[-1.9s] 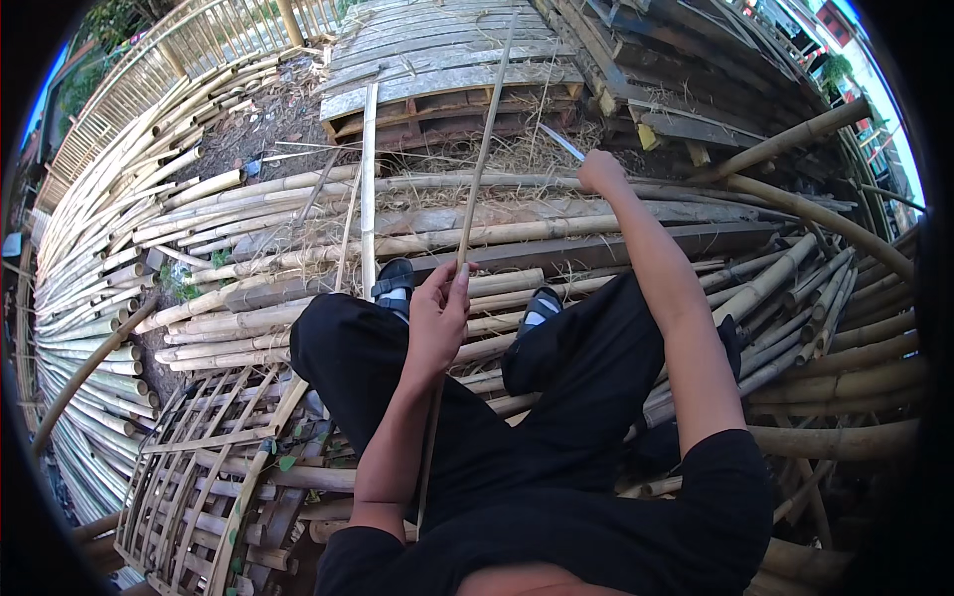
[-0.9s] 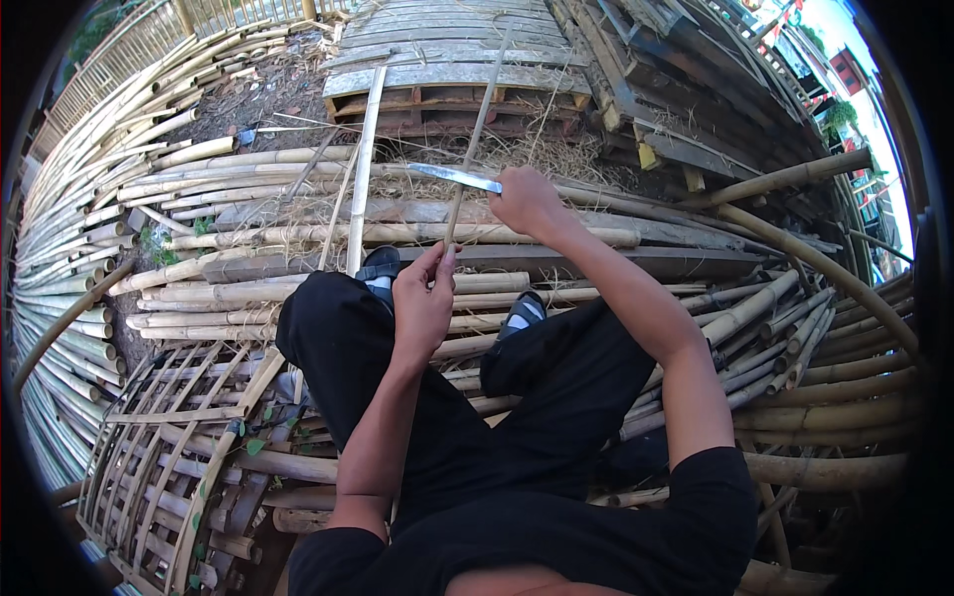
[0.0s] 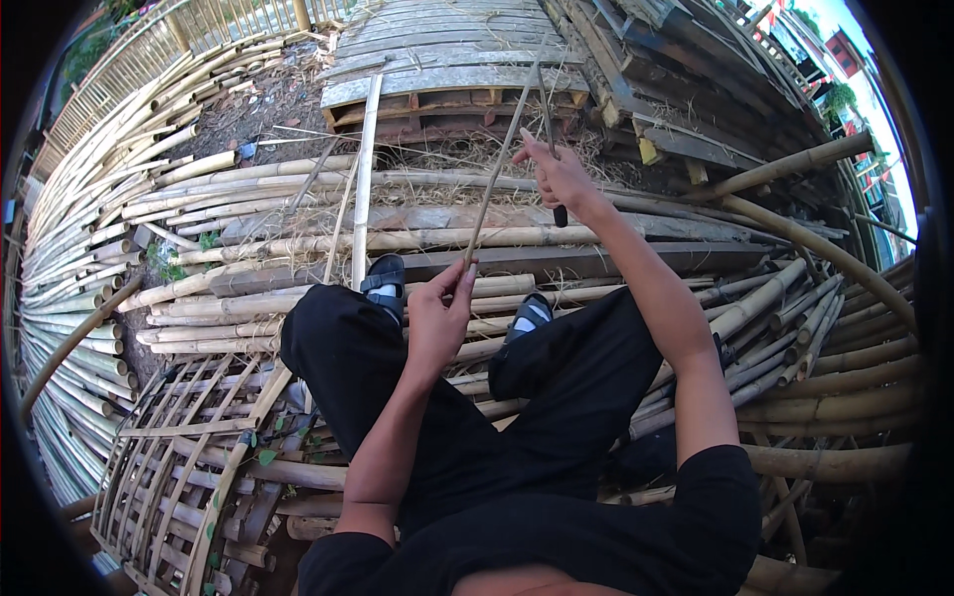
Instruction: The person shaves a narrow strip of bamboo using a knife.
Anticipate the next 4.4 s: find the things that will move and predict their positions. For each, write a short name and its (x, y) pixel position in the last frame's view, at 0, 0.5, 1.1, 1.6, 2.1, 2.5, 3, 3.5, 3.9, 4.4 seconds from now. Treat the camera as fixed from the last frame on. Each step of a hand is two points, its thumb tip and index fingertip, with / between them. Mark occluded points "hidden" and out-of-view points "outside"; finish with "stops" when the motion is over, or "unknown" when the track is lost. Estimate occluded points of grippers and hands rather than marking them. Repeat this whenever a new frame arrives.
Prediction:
narrow bamboo strip: (475, 235) (462, 240) (454, 227) (450, 201) (450, 218) (453, 216) (461, 224) (477, 224) (460, 212) (463, 223)
knife with dark handle: (550, 140) (487, 203) (464, 242) (464, 213) (507, 161) (461, 233) (599, 142) (510, 159) (468, 226) (542, 139)
left hand: (471, 274)/(476, 266) (467, 249)/(476, 250) (454, 252)/(455, 249) (450, 244)/(452, 241) (447, 245)/(459, 240) (450, 246)/(461, 255) (458, 251)/(474, 251) (475, 245)/(489, 253) (459, 243)/(469, 244) (462, 249)/(474, 248)
right hand: (524, 143)/(524, 168) (460, 214)/(482, 238) (470, 245)/(488, 250) (480, 205)/(493, 206) (508, 181)/(531, 199) (484, 240)/(491, 239) (574, 124)/(576, 147) (487, 177)/(499, 202) (479, 226)/(496, 232) (546, 161)/(556, 176)

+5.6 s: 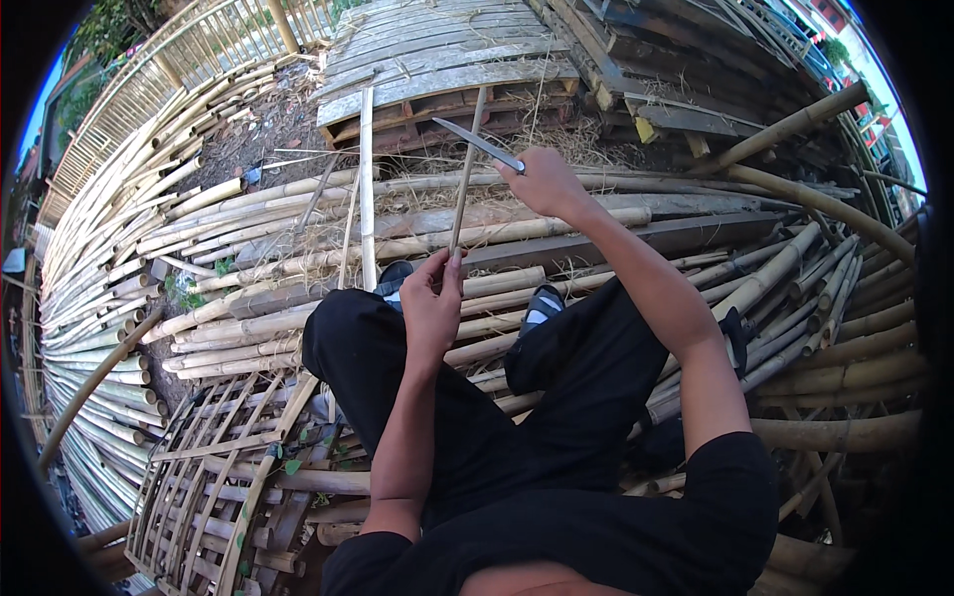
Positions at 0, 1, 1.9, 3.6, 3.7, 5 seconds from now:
knife with dark handle: (498, 153) (488, 172) (485, 175) (475, 158) stops
right hand: (500, 170)/(521, 185) (507, 188)/(517, 190) (472, 196)/(517, 206) (484, 165)/(497, 178) (483, 168)/(496, 179) (483, 159)/(504, 163)

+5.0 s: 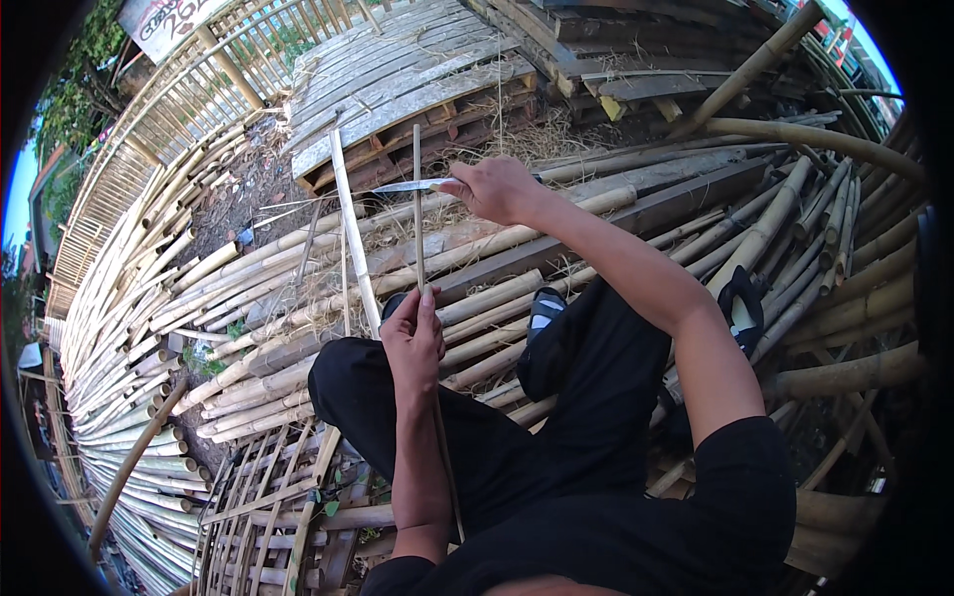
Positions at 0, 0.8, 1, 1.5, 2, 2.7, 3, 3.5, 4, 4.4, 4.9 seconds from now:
narrow bamboo strip: (420, 262) (430, 257) (437, 253) (422, 251) (421, 255) (419, 262) (416, 247) (427, 256) stops
knife with dark handle: (434, 183) (421, 211) (427, 212) (427, 217) (488, 121) (417, 244) (418, 258) (455, 163) (430, 169) (437, 157) (434, 154)
left hand: (430, 294)/(441, 289) (435, 287)/(446, 279) (438, 285)/(451, 281) (422, 279)/(436, 278) (428, 288)/(437, 280) (427, 292)/(421, 279) (422, 294)/(415, 280) (435, 295)/(432, 281) stops
right hand: (447, 182)/(471, 180) (438, 214)/(462, 215) (443, 220)/(470, 219) (434, 213)/(460, 204) (501, 131)/(525, 153) (434, 245)/(461, 241) (434, 259)/(456, 250) (474, 171)/(496, 185) (446, 178)/(461, 190) (451, 157)/(466, 171) (449, 154)/(469, 169)

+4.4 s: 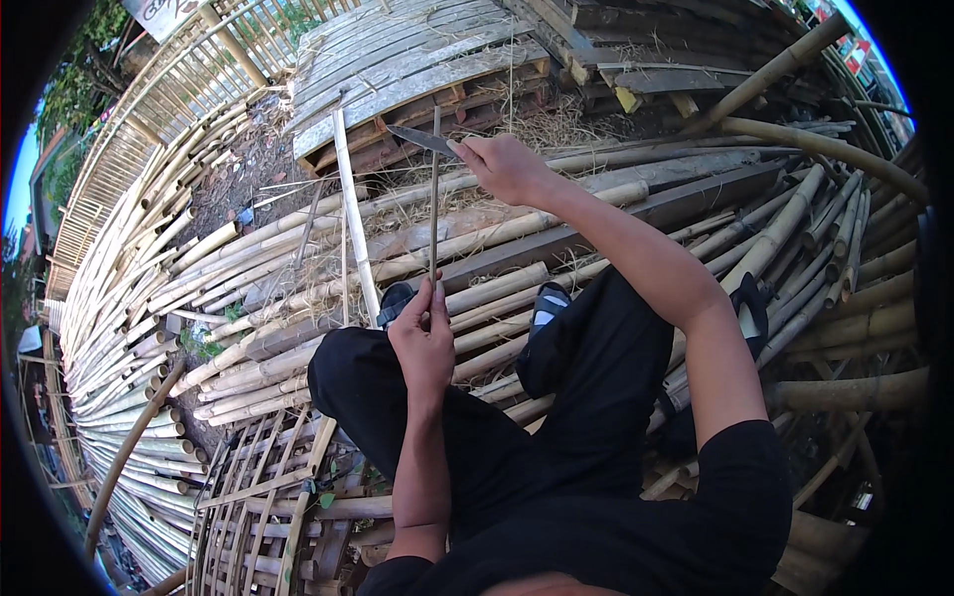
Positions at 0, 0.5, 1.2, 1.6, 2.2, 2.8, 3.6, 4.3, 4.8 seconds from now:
knife with dark handle: (441, 146) (438, 142) (433, 161) (451, 140) (430, 202) (438, 177) (435, 179) (431, 160) (428, 165)
left hand: (439, 293)/(435, 275) (439, 293)/(433, 277) (432, 294)/(426, 278) (437, 293)/(429, 276) (429, 292)/(422, 278) (429, 293)/(420, 276) (427, 298)/(422, 279) (422, 297)/(415, 281) (422, 295)/(413, 278)
right hand: (456, 147)/(471, 161) (454, 143)/(475, 159) (452, 159)/(472, 169) (463, 153)/(483, 167) (450, 181)/(469, 190) (454, 173)/(473, 184) (453, 176)/(474, 185) (441, 179)/(460, 183) (442, 178)/(462, 183)

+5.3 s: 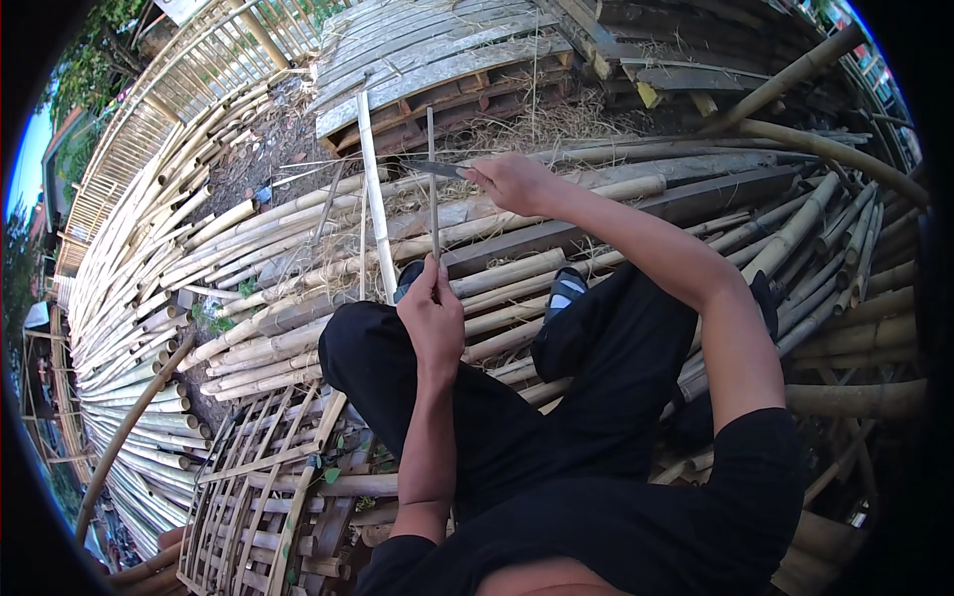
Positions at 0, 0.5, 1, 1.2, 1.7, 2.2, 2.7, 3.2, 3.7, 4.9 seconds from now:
knife with dark handle: (452, 170) (449, 171) (448, 173) (457, 148) (444, 168) (448, 153) (441, 187) (446, 190) (455, 187) (479, 138)
right hand: (467, 171)/(486, 174) (467, 168)/(482, 175) (466, 165)/(484, 174) (463, 170)/(481, 180) (458, 175)/(476, 186) (464, 164)/(483, 172) (461, 180)/(477, 187) (448, 210)/(478, 195) (446, 197)/(497, 200) (489, 165)/(487, 152)

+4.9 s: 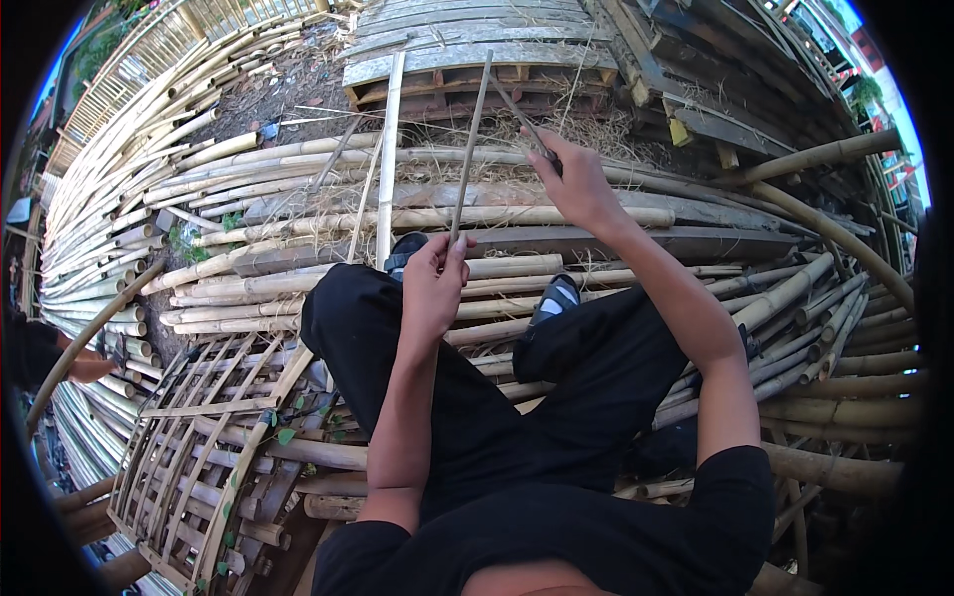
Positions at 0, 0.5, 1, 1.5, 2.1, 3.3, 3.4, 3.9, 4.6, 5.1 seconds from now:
knife with dark handle: (529, 127) (472, 195) (470, 184) (461, 229) (460, 231) (536, 99) (567, 96) (490, 158) (618, 95) (520, 125)
right hand: (532, 156)/(532, 143) (489, 208)/(500, 205) (485, 203)/(504, 200) (482, 226)/(502, 219) (481, 220)/(499, 215) (544, 126)/(559, 137) (576, 111)/(584, 129) (506, 167)/(526, 168) (624, 108)/(629, 134) (523, 153)/(541, 161)

